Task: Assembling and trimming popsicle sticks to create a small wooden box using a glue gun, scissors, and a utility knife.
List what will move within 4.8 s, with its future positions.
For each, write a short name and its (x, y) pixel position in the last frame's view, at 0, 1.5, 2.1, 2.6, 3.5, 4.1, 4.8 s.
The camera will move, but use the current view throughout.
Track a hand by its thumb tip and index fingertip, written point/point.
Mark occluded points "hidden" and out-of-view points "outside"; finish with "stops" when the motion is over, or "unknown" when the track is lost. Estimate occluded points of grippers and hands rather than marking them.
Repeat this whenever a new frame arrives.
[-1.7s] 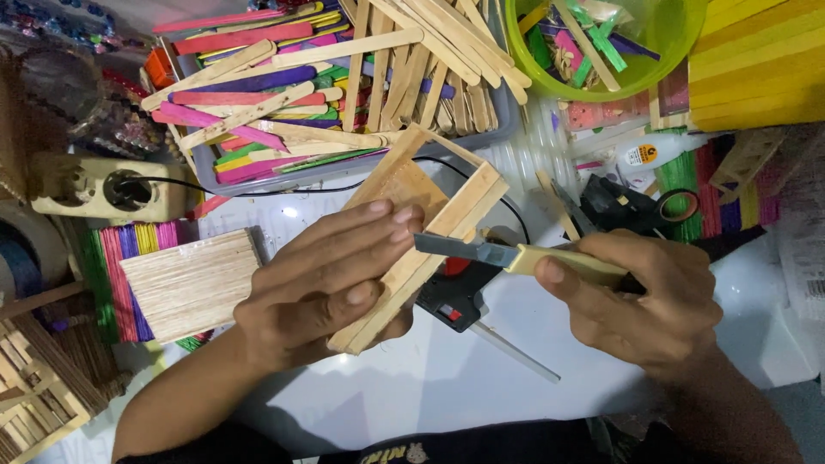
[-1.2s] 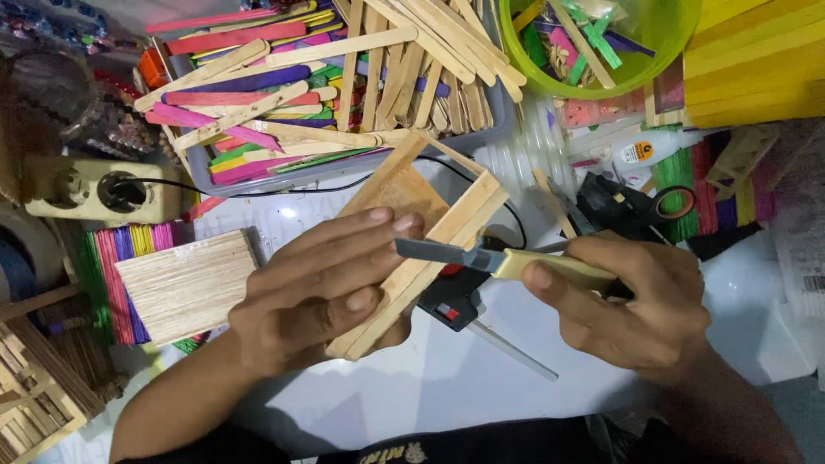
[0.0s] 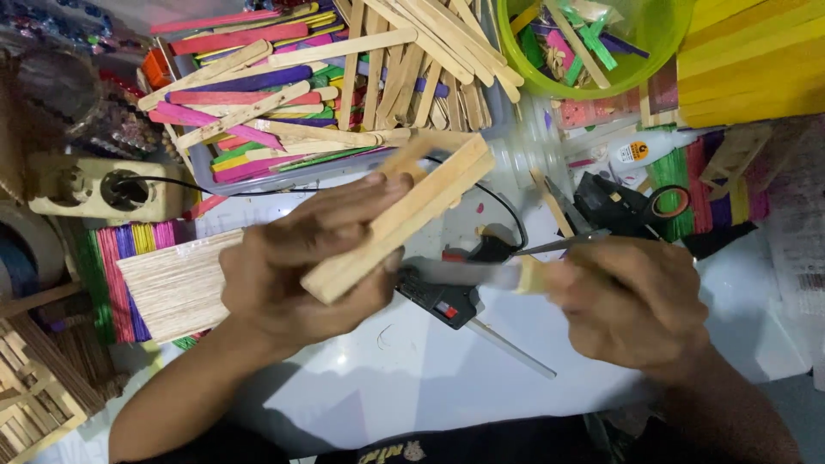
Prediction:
shallow popsicle-stick box: (402, 214) (380, 276) (376, 212) (345, 178) (327, 163) (366, 169) (355, 181)
cream-handled utility knife: (528, 276) (634, 275) stops
black scissors with red-lined handles: (612, 229) (596, 252) (700, 258) (583, 220) (737, 187) (588, 197) (724, 155)
left hand: (398, 266)/(365, 229) (358, 239)/(389, 186) (326, 232)/(328, 182) (351, 268)/(316, 221) (352, 268)/(294, 235) (390, 254)/(348, 223) (295, 195)/(294, 187)
right hand: (561, 263)/(557, 260) (608, 273)/(600, 226) (708, 270)/(703, 230) (639, 250)/(638, 203) (688, 208)/(685, 194) (606, 219)/(587, 151) (622, 233)/(635, 162)

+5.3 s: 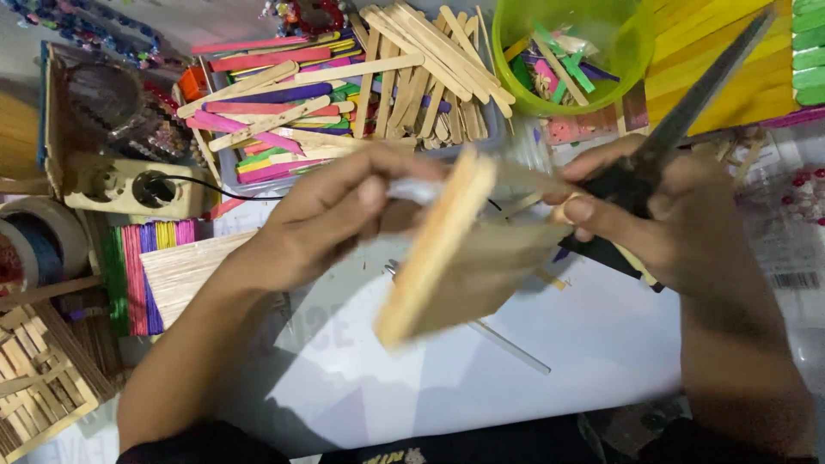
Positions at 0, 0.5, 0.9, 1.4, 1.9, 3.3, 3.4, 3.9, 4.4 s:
shallow popsicle-stick box: (467, 251) (424, 283) (439, 206) (446, 199) (426, 210) (419, 243) (418, 243) (414, 237) (420, 241)
black scissors with red-lined handles: (651, 157) (544, 163) (621, 153) (577, 161) (504, 230) (483, 279) (482, 279) (480, 276) (632, 200)
left hand: (385, 192)/(435, 184) (466, 271)/(489, 240) (397, 184)/(383, 176) (425, 188)/(427, 141) (408, 198)/(404, 181) (410, 222)/(442, 229) (412, 221)/(441, 228) (403, 219)/(433, 228) (394, 212)/(426, 222)
right hand: (565, 207)/(563, 180) (513, 217)/(494, 186) (597, 173)/(578, 164) (606, 223)/(590, 182) (527, 304)/(530, 207) (511, 312)/(502, 253) (512, 312)/(503, 256) (509, 307)/(501, 255) (603, 305)/(654, 189)

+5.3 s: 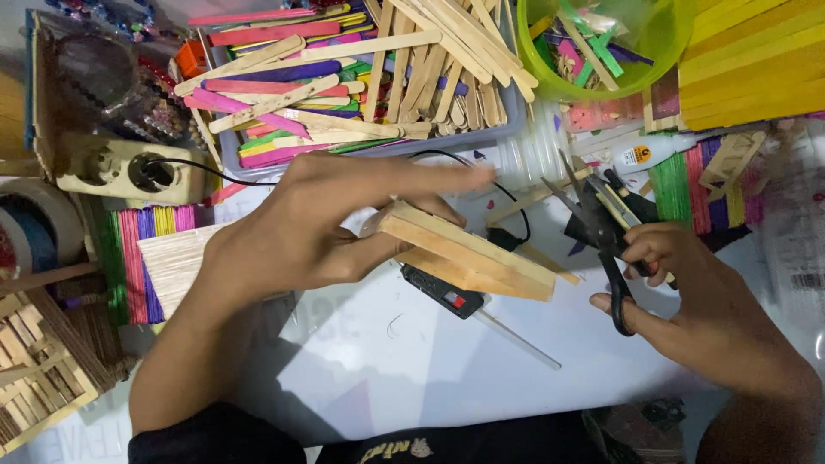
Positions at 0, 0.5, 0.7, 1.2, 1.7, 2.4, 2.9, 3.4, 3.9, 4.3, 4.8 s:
shallow popsicle-stick box: (462, 254) (458, 245) (446, 219) (443, 238) (416, 278) (319, 243) (415, 288) (430, 291) (426, 299) (423, 301) (421, 305)
cream-handled utility knife: (621, 215) (621, 215) (621, 215) (635, 231) (685, 240) (544, 187) (524, 246) (509, 239) (501, 238) (507, 233) (514, 232)
black scissors with red-lined handles: (598, 232) (532, 220) stops
left hand: (419, 219)/(463, 190) (414, 204)/(448, 210) (415, 181)/(443, 146) (404, 191)/(430, 184) (410, 214)/(420, 203) (344, 200)/(390, 195) (426, 228)/(428, 227) (441, 245)/(453, 258) (442, 257)/(443, 257) (440, 257)/(451, 261) (441, 262)/(453, 269)
right hand: (605, 307)/(626, 262) (621, 293)/(593, 259) (634, 248)/(649, 207) (622, 252)/(639, 232) (682, 259)/(681, 248) (540, 220)/(525, 187) (529, 266)/(510, 278) (527, 268)/(498, 287) (526, 275)/(492, 282) (531, 258)/(496, 284) (529, 256)/(506, 274)

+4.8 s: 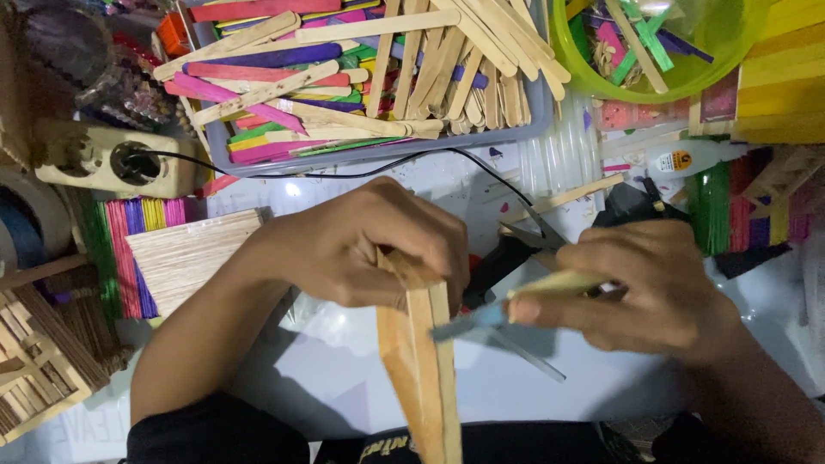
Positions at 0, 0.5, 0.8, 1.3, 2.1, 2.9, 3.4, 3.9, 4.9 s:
shallow popsicle-stick box: (419, 354) (414, 359) (424, 361) (412, 362) (419, 361) (413, 362) (461, 271) (484, 245) (550, 236)
cream-handled utility knife: (531, 296) (526, 316) (525, 308) (522, 320) (518, 324) (533, 316) (620, 250) (655, 193) (747, 140)
left hand: (443, 309)/(457, 311) (436, 311)/(448, 312) (447, 326)/(455, 319) (434, 315)/(444, 316) (447, 321)/(454, 319) (440, 316)/(440, 314) (440, 248)/(462, 240) (422, 216)/(414, 183) (443, 259)/(441, 105)
right hand: (542, 283)/(516, 309) (529, 314)/(502, 323) (527, 309)/(501, 318) (526, 318)/(500, 327) (513, 329)/(494, 336) (529, 317)/(520, 318) (554, 343)/(577, 262) (557, 265)/(596, 208) (648, 172)/(661, 168)

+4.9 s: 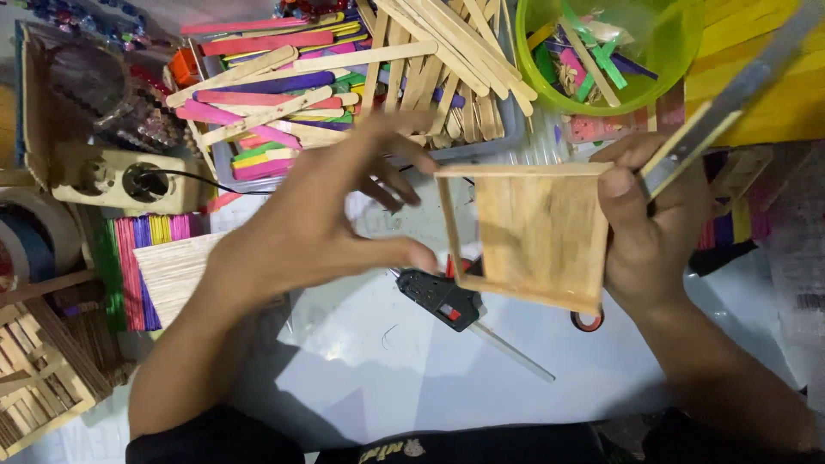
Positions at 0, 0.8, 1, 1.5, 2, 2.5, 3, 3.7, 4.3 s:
shallow popsicle-stick box: (528, 235) (483, 274) (486, 270) (488, 288) (465, 256) (434, 285) (439, 197) (509, 214) (454, 261)
cream-handled utility knife: (690, 142) (598, 160) (617, 153) (609, 169) (630, 138) (657, 134) (599, 189) (603, 198) (609, 211)
left hand: (428, 249)/(423, 117) (455, 210)/(436, 213) (228, 138)/(278, 154) (331, 158)/(326, 123) (427, 203)/(458, 173) (403, 195)/(421, 219) (368, 169)/(395, 122) (402, 255)/(424, 109) (455, 276)/(461, 185)
right hand: (609, 173)/(623, 170) (544, 191)/(540, 194) (555, 186)/(552, 200) (548, 204)/(545, 203) (618, 159)/(561, 170) (608, 160)/(592, 117) (592, 194)/(593, 148) (576, 206)/(574, 169) (510, 289)/(550, 231)

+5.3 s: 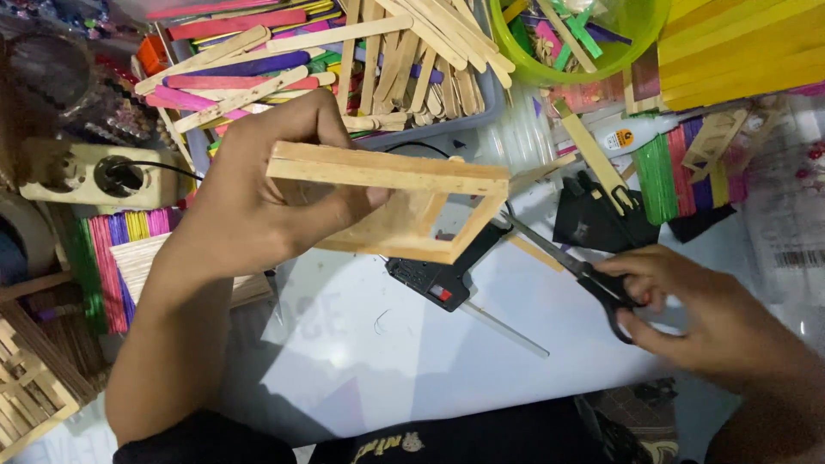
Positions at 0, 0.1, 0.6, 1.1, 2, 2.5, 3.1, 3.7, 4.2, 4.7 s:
shallow popsicle-stick box: (393, 204) (394, 204) (421, 266) (413, 265) (407, 270) (410, 271) (409, 271) (409, 276) (398, 274) (396, 204)
black scissors with red-lined handles: (580, 271) (630, 275) (551, 286) (545, 296) (534, 305) (538, 311) (531, 312) (528, 312) (624, 291) (590, 274)
left hand: (382, 190)/(342, 181) (373, 197)/(363, 172) (415, 283)/(438, 240) (415, 276)/(430, 240) (414, 277)/(413, 249) (401, 275)/(397, 246) (406, 273)/(399, 245) (407, 280)/(398, 246) (392, 281)/(380, 244) (378, 193)/(390, 157)
right hand: (624, 324)/(605, 265) (648, 327)/(629, 254) (591, 365)/(567, 260) (590, 357)/(565, 272) (591, 365)/(565, 284) (595, 374)/(563, 286) (580, 380)/(557, 293) (591, 370)/(552, 289) (622, 355)/(626, 265) (631, 320)/(608, 298)

